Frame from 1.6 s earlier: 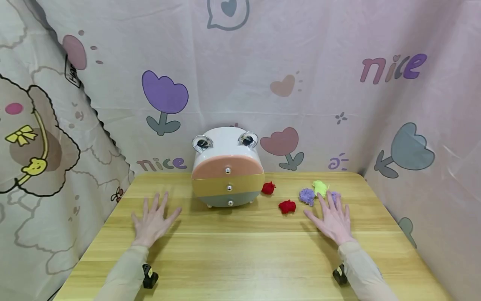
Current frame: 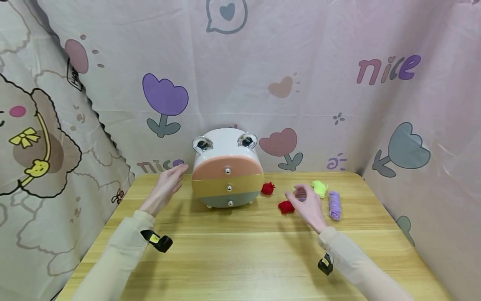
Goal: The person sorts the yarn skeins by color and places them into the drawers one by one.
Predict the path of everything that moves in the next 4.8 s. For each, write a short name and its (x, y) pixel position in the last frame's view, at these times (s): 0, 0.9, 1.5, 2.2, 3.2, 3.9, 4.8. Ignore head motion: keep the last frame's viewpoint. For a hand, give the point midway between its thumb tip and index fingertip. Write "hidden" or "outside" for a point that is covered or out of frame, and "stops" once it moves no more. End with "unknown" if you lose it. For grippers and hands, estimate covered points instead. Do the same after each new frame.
left hand: (179, 165) (184, 159) (190, 159) stops
right hand: (287, 191) (247, 184) (230, 179) (222, 176) (221, 173) (221, 178) (222, 189)

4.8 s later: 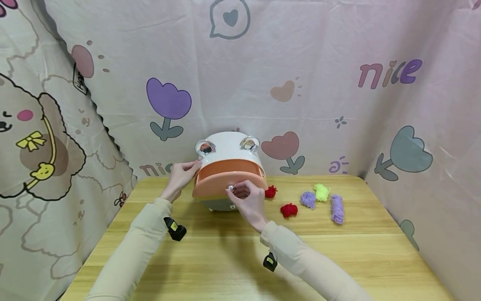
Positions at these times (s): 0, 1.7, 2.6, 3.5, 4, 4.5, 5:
right hand: (225, 192) (225, 205) (234, 207) (279, 199) (287, 203) (289, 208) (286, 210)

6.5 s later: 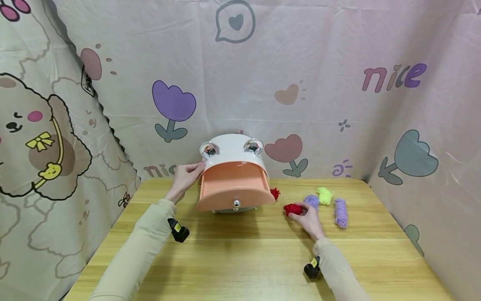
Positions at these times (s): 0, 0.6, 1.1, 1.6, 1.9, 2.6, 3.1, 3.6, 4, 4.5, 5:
red yarn skein: (293, 210) (292, 196) (288, 181) (279, 170) (270, 167) (244, 164) (231, 165) (213, 188) stops
right hand: (289, 212) (287, 197) (283, 182) (273, 170) (264, 167) (237, 165) (224, 167) (224, 165) (229, 164) (240, 161) (267, 154)

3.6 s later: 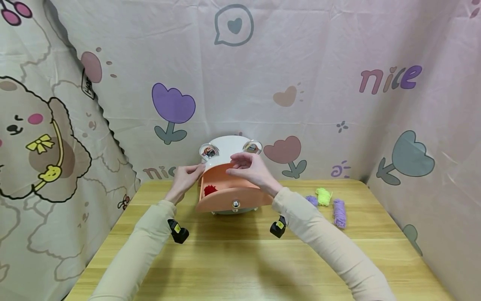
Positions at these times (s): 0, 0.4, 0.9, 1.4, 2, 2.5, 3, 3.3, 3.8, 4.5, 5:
red yarn skein: (274, 195) (274, 195) (274, 195) (274, 195) (274, 195) (274, 195) (275, 194) (275, 195) (277, 193) (280, 192) (283, 186)
right hand: (224, 166) (228, 165) (239, 162) (266, 156) (274, 183) (271, 192) (269, 196) (268, 197) (269, 195) (272, 193) (275, 185)

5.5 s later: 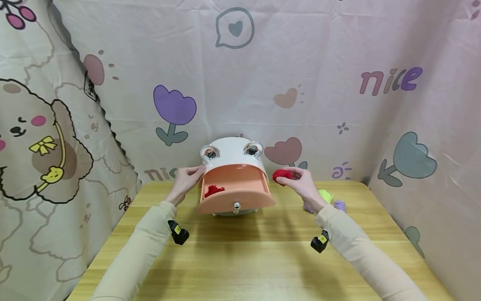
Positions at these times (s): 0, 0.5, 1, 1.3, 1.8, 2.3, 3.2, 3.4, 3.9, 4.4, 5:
red yarn skein: (283, 176) (269, 172) (256, 173) (253, 173) (246, 187) stops
right hand: (275, 175) (261, 172) (248, 173) (245, 172) (248, 171) (251, 171) (259, 173) (259, 179) (244, 200) (232, 211) (231, 210)

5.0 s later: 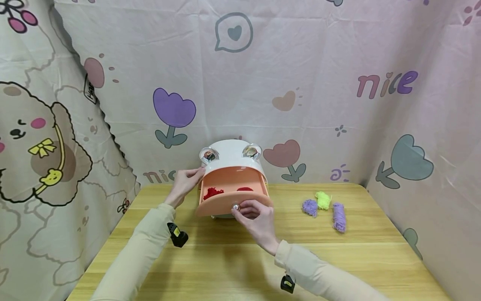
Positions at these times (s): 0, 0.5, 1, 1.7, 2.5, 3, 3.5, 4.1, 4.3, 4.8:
peach-pink drawer with silver knob: (234, 193) (234, 193) (234, 190) (233, 183) (233, 179) stops
right hand: (230, 212) (229, 212) (230, 206) (228, 193) (227, 187) (227, 184) (226, 183) (227, 184) (227, 187) (229, 199)

